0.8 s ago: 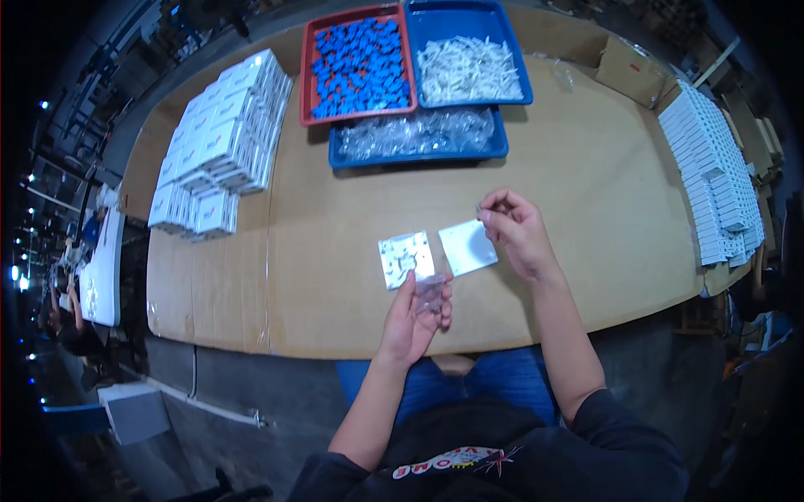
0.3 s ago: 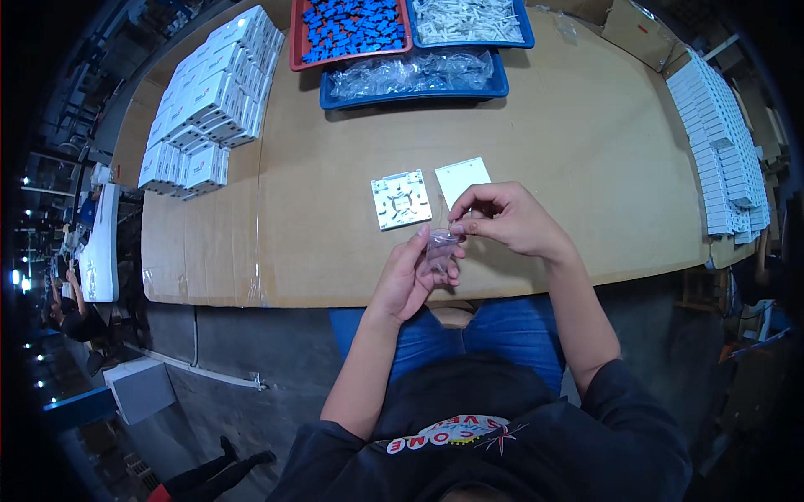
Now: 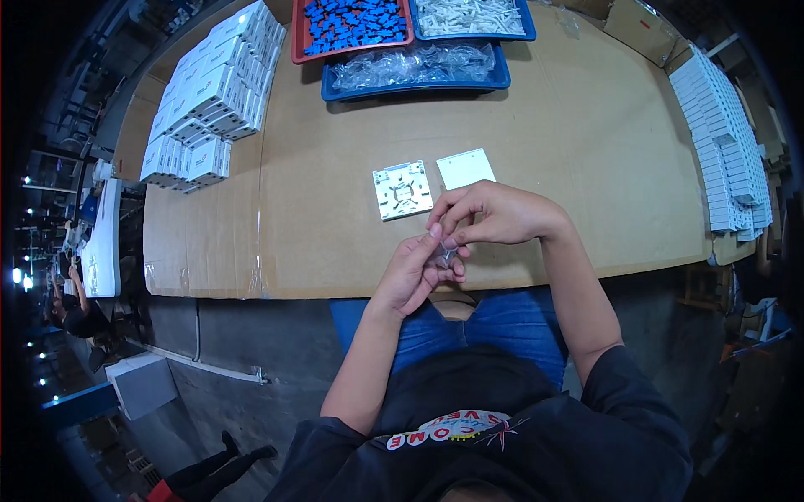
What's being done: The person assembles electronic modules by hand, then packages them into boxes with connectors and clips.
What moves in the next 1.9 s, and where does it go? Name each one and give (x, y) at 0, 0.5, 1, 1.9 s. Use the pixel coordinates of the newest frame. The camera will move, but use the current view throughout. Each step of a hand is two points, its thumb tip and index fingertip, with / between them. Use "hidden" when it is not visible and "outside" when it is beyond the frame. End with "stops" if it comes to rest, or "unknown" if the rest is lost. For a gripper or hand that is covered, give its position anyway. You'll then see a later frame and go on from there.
left hand: (427, 223)/(458, 237) (423, 219)/(457, 224) (418, 219)/(451, 221) (440, 236)/(474, 242)
right hand: (455, 241)/(447, 239) (433, 234)/(430, 239) (431, 226)/(430, 238) outside

